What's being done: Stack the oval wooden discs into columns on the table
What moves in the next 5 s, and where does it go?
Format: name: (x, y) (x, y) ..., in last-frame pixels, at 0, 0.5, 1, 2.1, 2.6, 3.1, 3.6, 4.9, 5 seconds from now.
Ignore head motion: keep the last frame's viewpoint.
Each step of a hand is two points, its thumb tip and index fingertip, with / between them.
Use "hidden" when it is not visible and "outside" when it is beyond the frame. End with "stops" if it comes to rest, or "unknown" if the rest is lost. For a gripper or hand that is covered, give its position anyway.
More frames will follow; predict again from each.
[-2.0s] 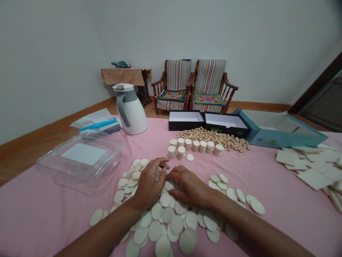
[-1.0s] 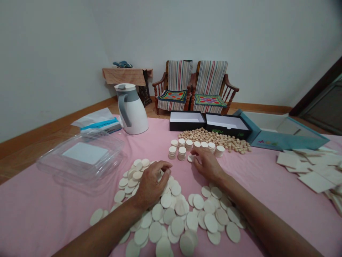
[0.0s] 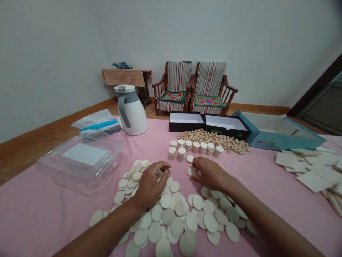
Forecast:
oval wooden disc: (190, 171) (193, 163) (191, 156) (192, 159) stops
pile of oval wooden discs: (174, 211) (174, 211) (174, 211) (174, 218) (175, 210) (178, 216) (178, 204) (181, 202) (181, 202)
left hand: (168, 171)/(171, 169) (168, 171)/(171, 169) (167, 172)/(171, 169) (172, 173)/(176, 172) (170, 176)/(174, 175) (152, 240)/(161, 207) (155, 242)/(169, 204) (142, 255)/(142, 256) outside
right hand: (195, 175)/(194, 169) (197, 167)/(193, 163) (193, 160)/(193, 157) (175, 252)/(168, 210) (197, 196)/(192, 185) outside/(159, 233) (168, 244)/(165, 222) outside outside

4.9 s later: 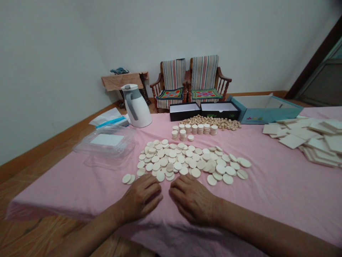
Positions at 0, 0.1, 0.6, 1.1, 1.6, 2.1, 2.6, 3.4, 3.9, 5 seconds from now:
left hand: (160, 195)/(160, 196) (158, 196)/(158, 199) (152, 208)/(153, 212) (150, 181)/(148, 170) (145, 171)/(146, 168) (161, 163)/(157, 141) (158, 164)/(161, 150) (137, 177)/(138, 175) (148, 173)/(149, 170) (168, 165)/(166, 162)
right hand: (177, 203)/(173, 201) (177, 207)/(173, 203) (155, 190)/(152, 183) (180, 178)/(178, 174) (185, 171)/(184, 167) stops

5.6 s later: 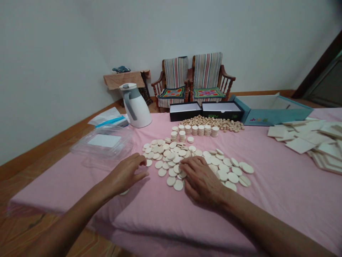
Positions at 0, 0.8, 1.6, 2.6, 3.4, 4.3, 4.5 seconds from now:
oval wooden disc: hidden hidden (201, 144) (189, 138) (190, 137) hidden hidden
pile of oval wooden discs: (187, 162) (193, 162) (191, 169) stops
left hand: (147, 173)/(146, 168) (171, 160)/(174, 156) (178, 149)/(180, 149) stops
right hand: (186, 181)/(179, 172) (175, 183)/(176, 185) (202, 147)/(200, 142) (192, 139)/(190, 134) (192, 141)/(188, 136) (194, 138)/(191, 135) (192, 138)/(190, 135)

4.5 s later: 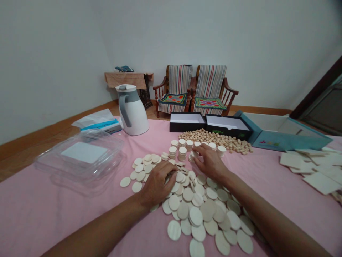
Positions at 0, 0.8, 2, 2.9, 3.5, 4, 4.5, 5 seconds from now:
oval wooden disc: hidden (191, 173) (196, 154) (193, 154) hidden hidden hidden hidden
oval wooden disc: hidden hidden hidden (196, 176) (195, 152) stops
oval wooden disc: hidden hidden hidden hidden hidden hidden (203, 179) (203, 167)
right hand: (195, 158)/(192, 154) (198, 178)/(190, 176) (200, 158)/(197, 154) (203, 181)/(195, 175) (195, 156)/(196, 153) (191, 157)/(195, 152) (211, 187)/(204, 178) (208, 170)/(201, 167)

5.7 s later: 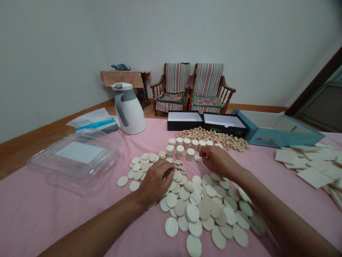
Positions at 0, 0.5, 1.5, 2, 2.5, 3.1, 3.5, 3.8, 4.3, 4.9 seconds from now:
oval wooden disc: hidden (198, 179) (202, 158) (197, 156) (197, 156) hidden hidden hidden hidden hidden
oval wooden disc: hidden hidden hidden hidden (195, 186) (199, 154) stops
right hand: (207, 159)/(201, 159) (204, 182)/(195, 181) (204, 162)/(204, 158) (201, 159)/(199, 155) (205, 193)/(192, 184) (200, 158)/(200, 155) (198, 157)/(199, 154) (201, 159)/(197, 153) (198, 159)/(195, 153) (215, 172)/(208, 169)

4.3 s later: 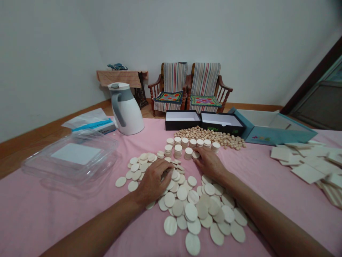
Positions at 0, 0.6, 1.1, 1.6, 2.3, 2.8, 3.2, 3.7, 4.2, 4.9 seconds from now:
oval wooden disc: hidden hidden (209, 166) (206, 166) (199, 154) (198, 154) hidden hidden hidden hidden
oval wooden disc: hidden hidden hidden hidden hidden (202, 172) (199, 153) stops
right hand: (196, 158)/(193, 152) (213, 171)/(206, 167) (214, 172)/(204, 168) (208, 169)/(204, 164) (207, 160)/(199, 155) (211, 175)/(201, 172) (199, 157)/(198, 153) (211, 157)/(206, 160) (204, 155)/(202, 152) (198, 157)/(192, 148)

